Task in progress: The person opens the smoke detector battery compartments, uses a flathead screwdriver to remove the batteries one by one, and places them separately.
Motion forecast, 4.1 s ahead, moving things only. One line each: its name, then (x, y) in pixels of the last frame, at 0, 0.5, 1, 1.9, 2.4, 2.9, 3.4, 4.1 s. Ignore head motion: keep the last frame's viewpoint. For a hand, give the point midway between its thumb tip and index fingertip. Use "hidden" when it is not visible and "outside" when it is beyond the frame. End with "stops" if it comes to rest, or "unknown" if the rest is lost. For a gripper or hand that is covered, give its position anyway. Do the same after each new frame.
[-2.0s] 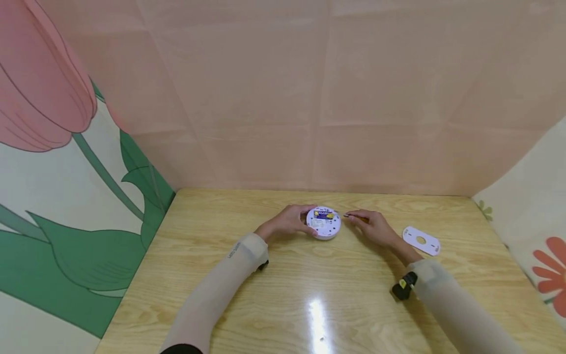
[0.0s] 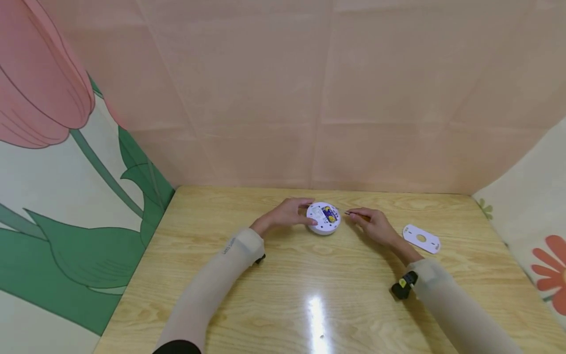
yellow-handled flathead screwdriver: (349, 213) (350, 213) (352, 212) (364, 211) (367, 210) (362, 207) (355, 210) (347, 214)
right hand: (360, 215) (361, 214) (363, 213) (370, 211) (372, 211) (370, 209) (366, 211) (363, 216)

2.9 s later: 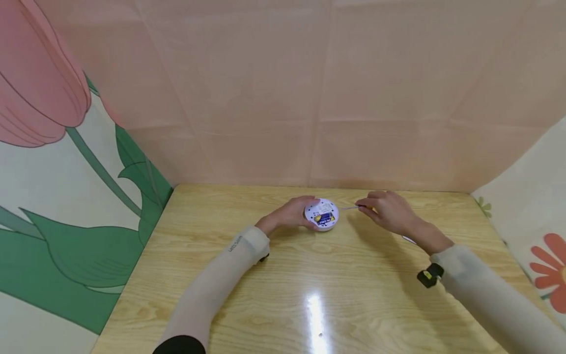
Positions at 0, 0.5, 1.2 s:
yellow-handled flathead screwdriver: (361, 206) (354, 208) (346, 212)

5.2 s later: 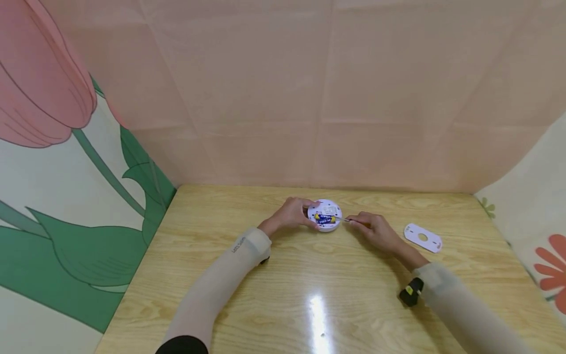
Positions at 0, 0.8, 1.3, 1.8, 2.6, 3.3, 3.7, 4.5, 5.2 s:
yellow-handled flathead screwdriver: (351, 220) (353, 218) (361, 212) (368, 207) (370, 205) (369, 204) (369, 204) (374, 206) (374, 206)
right hand: (359, 222) (363, 220) (368, 213) (375, 209) (375, 206) (373, 205) (373, 206) (375, 202) (361, 205)

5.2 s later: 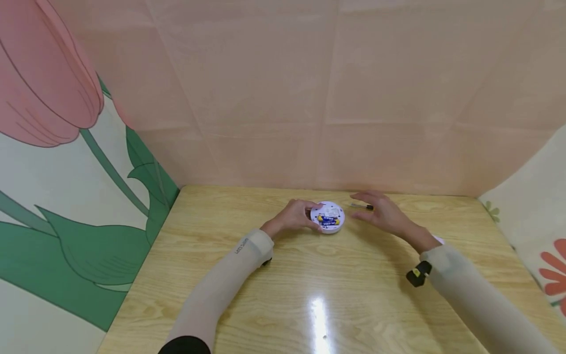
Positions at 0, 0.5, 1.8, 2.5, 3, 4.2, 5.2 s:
blue and yellow battery: (330, 222) (331, 223) (330, 223) (330, 224) (332, 225) (345, 219) (366, 218)
right hand: (364, 207) (353, 215) (340, 224) (339, 226) (339, 226) (351, 221) (373, 219)

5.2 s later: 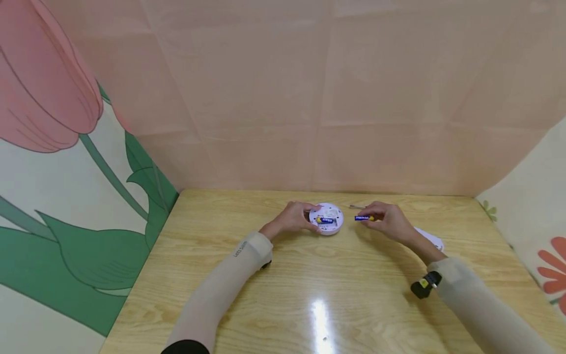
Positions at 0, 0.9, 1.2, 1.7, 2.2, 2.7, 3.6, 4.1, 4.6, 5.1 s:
blue and yellow battery: (364, 218) (380, 219) (382, 219) (384, 220) (385, 220) (385, 221) (384, 222) hidden hidden hidden
right hand: (371, 220) (387, 221) (390, 222) (391, 222) (392, 222) (393, 222) (393, 220) (384, 215) (377, 214) (368, 214)

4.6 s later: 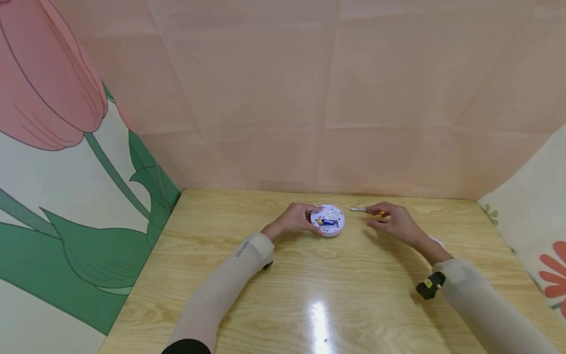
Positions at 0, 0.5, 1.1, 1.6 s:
right hand: (378, 216) (370, 216) (362, 216) (351, 217)

